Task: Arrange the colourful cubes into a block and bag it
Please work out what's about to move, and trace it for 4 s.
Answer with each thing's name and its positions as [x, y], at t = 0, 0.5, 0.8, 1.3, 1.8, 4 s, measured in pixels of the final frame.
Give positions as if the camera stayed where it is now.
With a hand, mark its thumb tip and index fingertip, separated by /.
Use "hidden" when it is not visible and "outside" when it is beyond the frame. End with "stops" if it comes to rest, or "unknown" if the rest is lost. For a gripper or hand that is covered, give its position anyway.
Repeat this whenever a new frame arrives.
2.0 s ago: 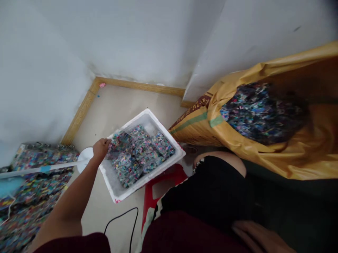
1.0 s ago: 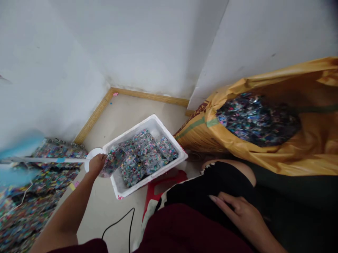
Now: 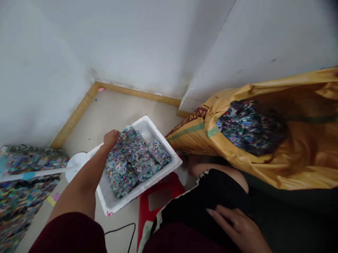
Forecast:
clear bag of small colourful pieces: [124, 141] [128, 134] [130, 134] [129, 133] [129, 134] hidden
left hand: [120, 134]/[119, 135] [123, 128]/[122, 130] [123, 128]/[123, 129] [123, 127]/[122, 130] [125, 130]/[123, 129] unknown
right hand: [210, 212]/[218, 225] [203, 200]/[211, 215] [201, 199]/[209, 213] stops

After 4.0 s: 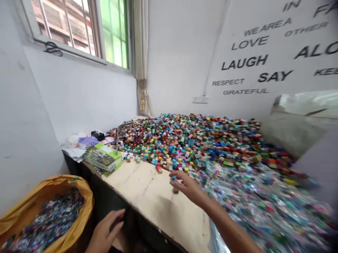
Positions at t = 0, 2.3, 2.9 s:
bunch of colourful cubes: hidden [157, 143] [162, 163]
left hand: [122, 223]/[127, 212] [150, 142]/[148, 141] [161, 162]/[160, 154]
right hand: [173, 181]/[170, 177] [165, 140]/[165, 139] [165, 166]/[165, 159]

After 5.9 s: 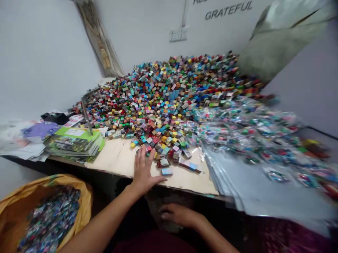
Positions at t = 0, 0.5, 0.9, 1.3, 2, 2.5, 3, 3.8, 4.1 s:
bunch of colourful cubes: [163, 162] [167, 151] [160, 155] [165, 161] [169, 162] [168, 164] [166, 165] [171, 166] [173, 168]
left hand: [165, 179]/[154, 151] [163, 157]/[163, 144] [160, 165]/[156, 148] [165, 169]/[164, 151] [159, 171]/[161, 159] [165, 174]/[162, 160] [163, 175]/[162, 161] [178, 176]/[175, 158] [176, 174]/[174, 161]
right hand: [160, 221]/[158, 219] [170, 159]/[167, 144] [166, 163]/[164, 149] [171, 164]/[169, 151] [176, 169]/[175, 153] [174, 167]/[175, 157] [170, 170]/[168, 159] [180, 163]/[180, 158] [184, 173]/[179, 161]

